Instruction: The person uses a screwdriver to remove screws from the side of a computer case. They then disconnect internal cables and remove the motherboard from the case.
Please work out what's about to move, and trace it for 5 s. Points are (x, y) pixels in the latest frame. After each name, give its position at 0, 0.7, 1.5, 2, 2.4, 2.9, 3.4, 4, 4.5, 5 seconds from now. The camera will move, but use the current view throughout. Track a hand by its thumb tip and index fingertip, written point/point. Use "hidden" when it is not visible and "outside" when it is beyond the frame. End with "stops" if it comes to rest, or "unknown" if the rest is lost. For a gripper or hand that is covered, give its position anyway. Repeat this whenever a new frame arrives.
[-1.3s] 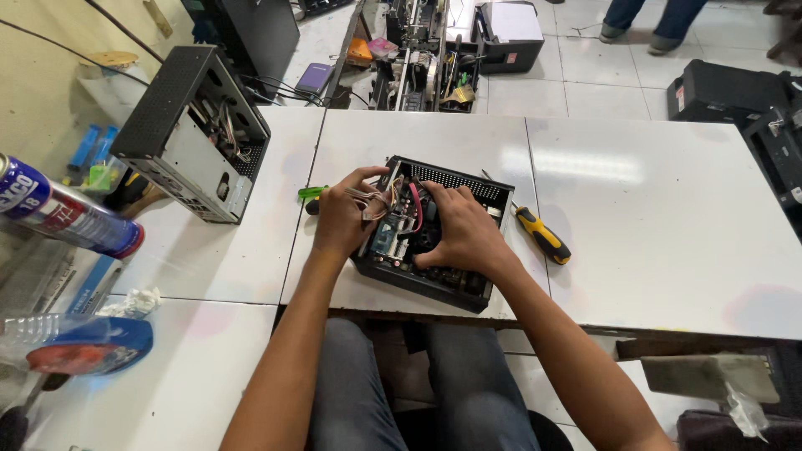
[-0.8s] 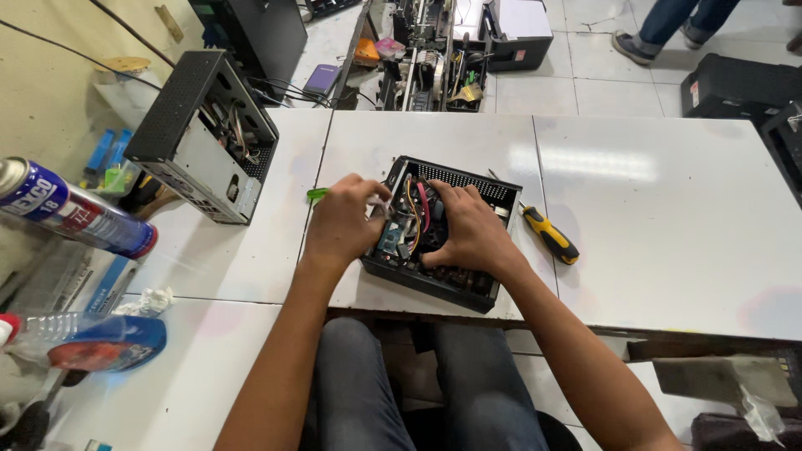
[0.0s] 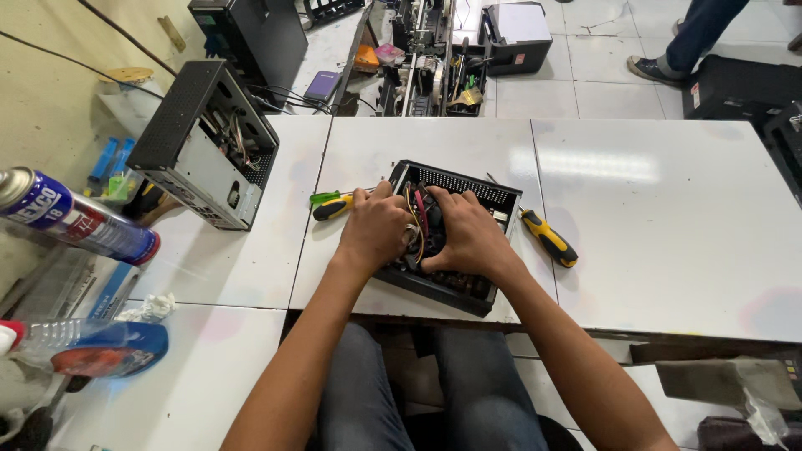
bundle of multicolored power wires: (406, 222) (393, 210) (403, 207) (398, 206) (400, 209) (402, 210) (402, 193) (405, 206) (403, 199) (397, 193)
red SATA cable with black connector: (421, 213) (421, 213) (421, 213) (421, 213) (421, 213) (414, 191) (416, 184) (424, 176) (432, 177) (444, 161)
left hand: (412, 232)/(409, 226) (383, 199)/(384, 194) (399, 198)/(412, 199) (405, 195)/(406, 188) (404, 199)/(407, 192) (401, 202)/(407, 187) (409, 199)/(409, 191) (406, 202)/(401, 197) (413, 193)/(404, 196) (395, 191)/(385, 200)
right hand: (414, 274)/(431, 191) (417, 268)/(435, 182) (420, 267)/(439, 177) (425, 257)/(446, 174) (421, 246)/(437, 176) (430, 191)/(411, 177) (426, 170)/(424, 176) (434, 170)/(423, 153) (423, 168)/(423, 173) (438, 144)/(432, 170)

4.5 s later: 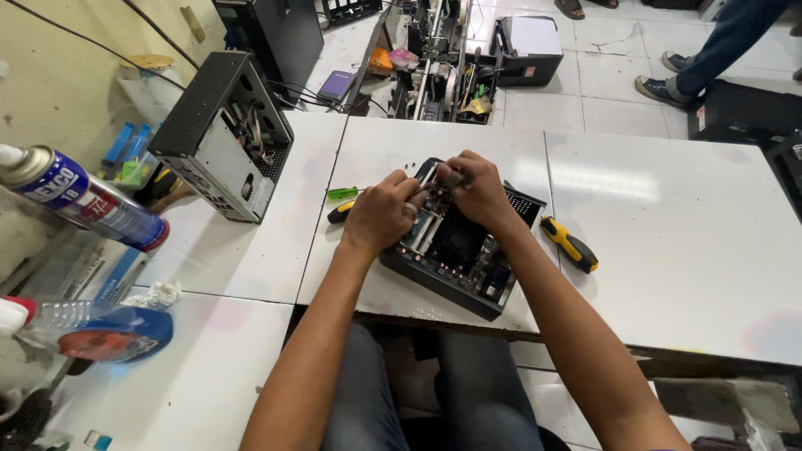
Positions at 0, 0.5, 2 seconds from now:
red SATA cable with black connector: (454, 179) (469, 163) (449, 161)
left hand: (427, 195)/(416, 197) (407, 192)/(396, 200) (429, 203)/(438, 179)
right hand: (437, 171)/(437, 176) (455, 148)/(447, 173) (446, 150)/(454, 173)

